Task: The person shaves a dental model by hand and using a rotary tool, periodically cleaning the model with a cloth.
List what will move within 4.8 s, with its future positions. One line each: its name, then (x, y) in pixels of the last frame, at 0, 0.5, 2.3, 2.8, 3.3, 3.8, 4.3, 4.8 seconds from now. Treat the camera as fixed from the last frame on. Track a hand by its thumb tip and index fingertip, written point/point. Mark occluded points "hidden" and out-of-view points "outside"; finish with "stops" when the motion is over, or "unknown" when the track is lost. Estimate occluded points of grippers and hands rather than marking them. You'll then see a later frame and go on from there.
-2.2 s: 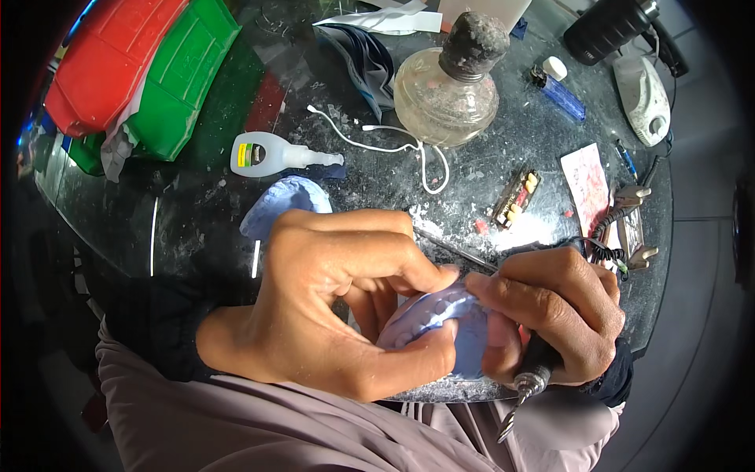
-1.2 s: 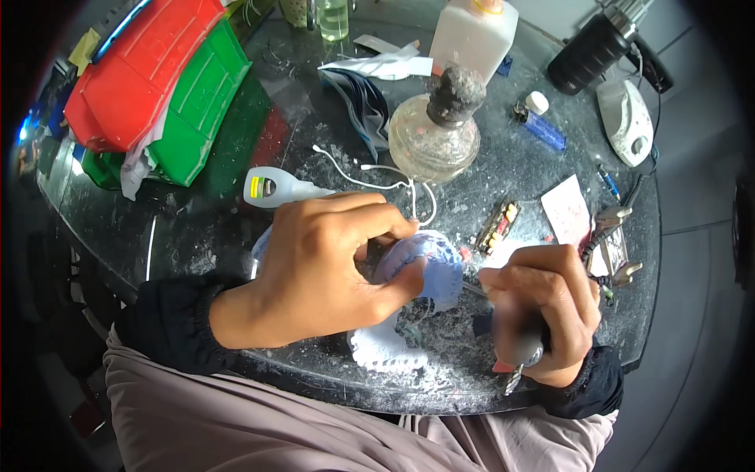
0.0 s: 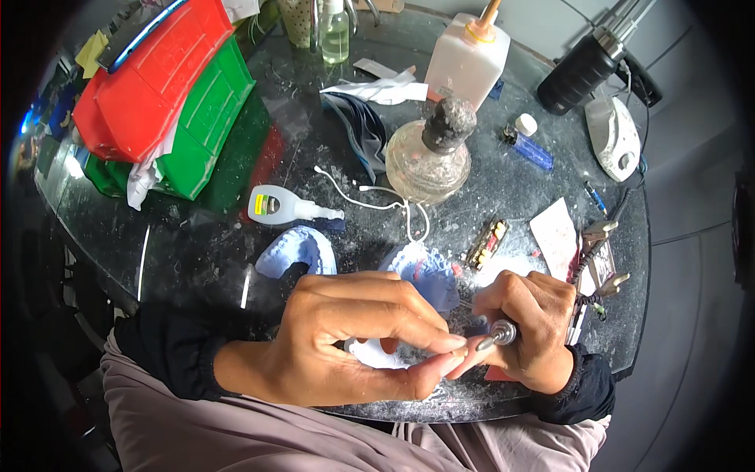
right hand: (434, 366)/(494, 314) (431, 372)/(502, 329) (436, 378)/(504, 327) (438, 370)/(506, 324) (438, 371)/(505, 323) (438, 359)/(503, 313) (439, 365)/(510, 323) (438, 362)/(511, 323)

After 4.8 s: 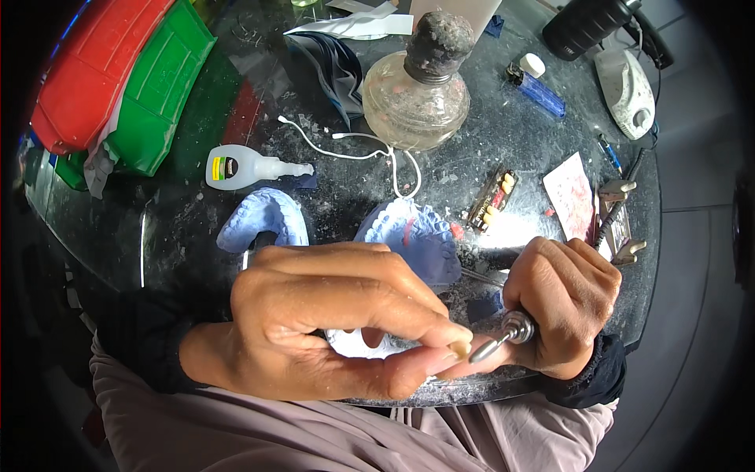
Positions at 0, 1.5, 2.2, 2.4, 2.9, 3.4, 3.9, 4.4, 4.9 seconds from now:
small ivory artificial tooth: (460, 349) (453, 333) (462, 341) (465, 347) (469, 347) (452, 343) (447, 344) (449, 342) (466, 360)
left hand: (438, 364)/(440, 337) (432, 341)/(435, 321) (433, 358)/(440, 330) (434, 361)/(444, 335) (440, 367)/(440, 339) (426, 355)/(434, 334) (424, 351)/(433, 332) (424, 352)/(435, 330) (431, 378)/(442, 357)
right hand: (437, 350)/(526, 301) (440, 333)/(531, 291) (443, 345)/(533, 295) (450, 345)/(536, 295) (450, 345)/(536, 293) (440, 348)/(531, 293) (443, 346)/(530, 297) (445, 347)/(532, 291) (456, 345)/(543, 301)

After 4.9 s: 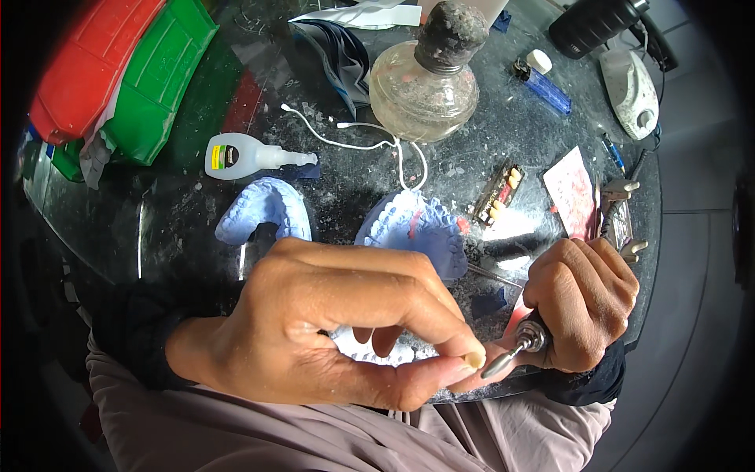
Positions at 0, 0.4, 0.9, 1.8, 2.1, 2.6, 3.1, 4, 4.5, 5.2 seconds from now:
blue full-palate dental cast: (414, 234) (414, 234) (414, 234) (410, 236) (435, 268) (444, 332) (447, 336) (453, 345) (455, 350) (458, 359)
black rotary handpiece with metal bur: (534, 333) (535, 333) (536, 362) (533, 305) (543, 336) (529, 368) (534, 346) (543, 334) stops
small ivory artificial tooth: (474, 359) (473, 360) hidden hidden hidden hidden hidden hidden (464, 383) (459, 398)
left hand: (438, 377)/(450, 355) (444, 374)/(447, 351) (422, 311)/(432, 295) (395, 240)/(379, 200) (429, 285)/(408, 237) (429, 351)/(420, 315) (433, 365)/(411, 322) (436, 337)/(411, 319) (430, 346)/(412, 333) (422, 351)/(400, 344)
right hand: (461, 342)/(549, 298) (456, 346)/(543, 297) (463, 321)/(475, 279) (493, 262)/(504, 228) (498, 282)/(519, 269) (459, 347)/(470, 345) (442, 360)/(471, 358) (440, 386)/(466, 373) (436, 390)/(470, 374) (441, 393)/(462, 395)

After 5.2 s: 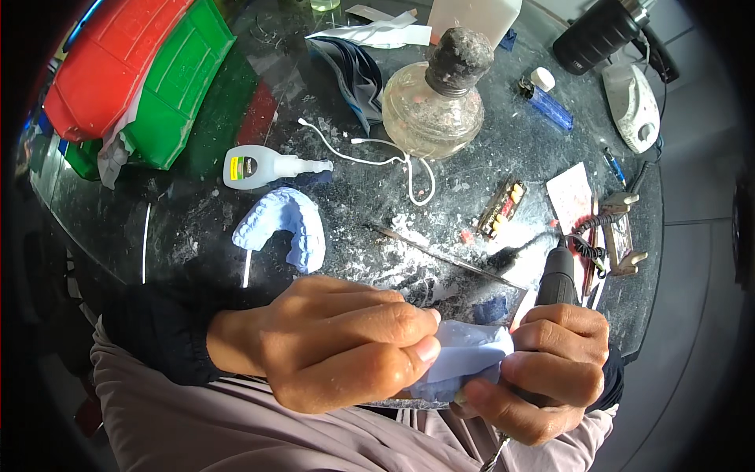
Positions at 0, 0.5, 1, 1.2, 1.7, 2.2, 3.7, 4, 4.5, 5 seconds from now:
blue full-palate dental cast: (460, 359) (460, 355) (460, 352) (458, 349) (463, 363) (462, 360) (471, 343) (472, 340) stops
black rotary handpiece with metal bur: (544, 339) (545, 337) (547, 340) (544, 337) (542, 334) (541, 330) (537, 321) stops
small ivory artificial tooth: (460, 398) (462, 392) (463, 387) (464, 385) (459, 409) (458, 405) (458, 382) (456, 377) stops
left hand: (427, 352)/(406, 345) (429, 349)/(403, 345) (432, 341)/(399, 344) (426, 338)/(403, 339) (422, 362)/(413, 362) (416, 357)/(412, 359) (430, 332)/(434, 322) (447, 335)/(461, 311) (432, 328)/(433, 312) (434, 325)/(430, 315)
right hand: (443, 394)/(463, 394) (443, 386)/(461, 392) (441, 384)/(459, 386) (440, 383)/(474, 376) (487, 393)/(514, 385) (482, 390)/(501, 381) (467, 366)/(513, 359) (483, 341)/(520, 355) stops

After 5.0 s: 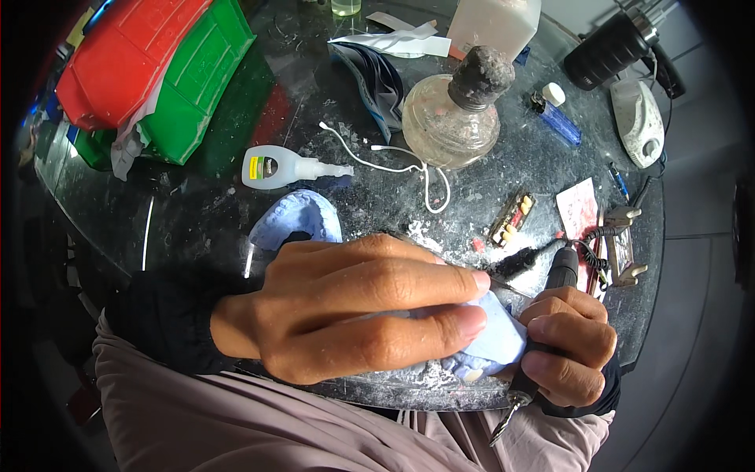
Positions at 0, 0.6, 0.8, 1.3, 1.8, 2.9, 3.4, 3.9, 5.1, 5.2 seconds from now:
blue full-palate dental cast: (486, 340) (482, 336) (483, 337) (484, 342) (477, 334) (455, 309) (455, 312) (444, 327) (448, 333) (447, 332)
black rotary handpiece with metal bur: (545, 327) (545, 327) (546, 328) (546, 325) (542, 324) (536, 345) (538, 346) (532, 367) (531, 362) (534, 359)
small ivory artificial tooth: (471, 375) (470, 380) (470, 382) (470, 386) (475, 370) (491, 295) (488, 297) hidden hidden hidden
left hand: (450, 329)/(450, 318) (448, 343)/(438, 351) (445, 347)/(436, 352) (445, 336)/(439, 334) (436, 308)/(424, 316) (447, 334)/(422, 276) (444, 333)/(419, 285) (451, 344)/(432, 306) stops
right hand: (489, 340)/(526, 356) (496, 387)/(526, 375) (495, 386)/(531, 376) (483, 383)/(518, 368) (489, 375)/(529, 365) (477, 339)/(518, 270) (476, 341)/(507, 278) (484, 318)/(488, 293) (476, 331)/(482, 294) (484, 327)/(485, 293)

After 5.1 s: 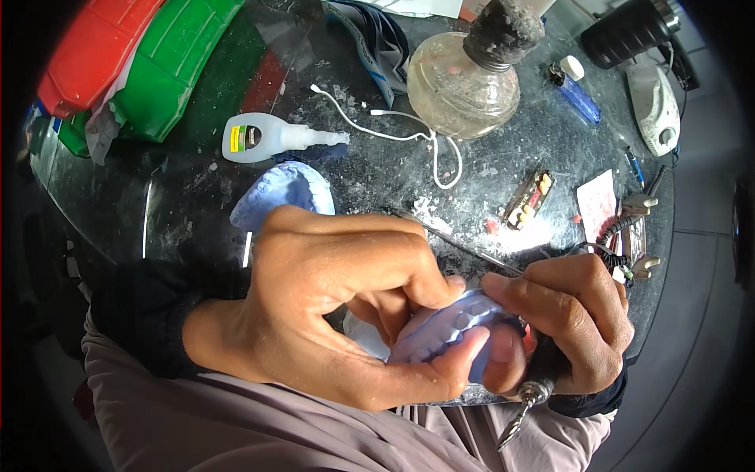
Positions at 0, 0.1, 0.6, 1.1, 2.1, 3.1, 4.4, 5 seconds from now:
blue full-palate dental cast: (451, 333) (449, 332) (481, 242) hidden hidden (438, 242) stops
black rotary handpiece with metal bur: (545, 367) (548, 364) hidden hidden hidden (595, 289) (539, 335) (542, 323)
left hand: (456, 346)/(434, 299) (455, 340)/(431, 297) (472, 260)/(444, 241) (505, 222)/(487, 200) (510, 327)/(514, 326) (430, 327)/(435, 313) (436, 394)/(431, 374) (440, 392)/(458, 366)
right hand: (483, 328)/(492, 285) (492, 323)/(495, 284) (530, 259)/(536, 242) (531, 255)/(537, 236) (523, 279)/(518, 256) (457, 352)/(559, 243) (422, 419)/(539, 317) (424, 409)/(541, 312)

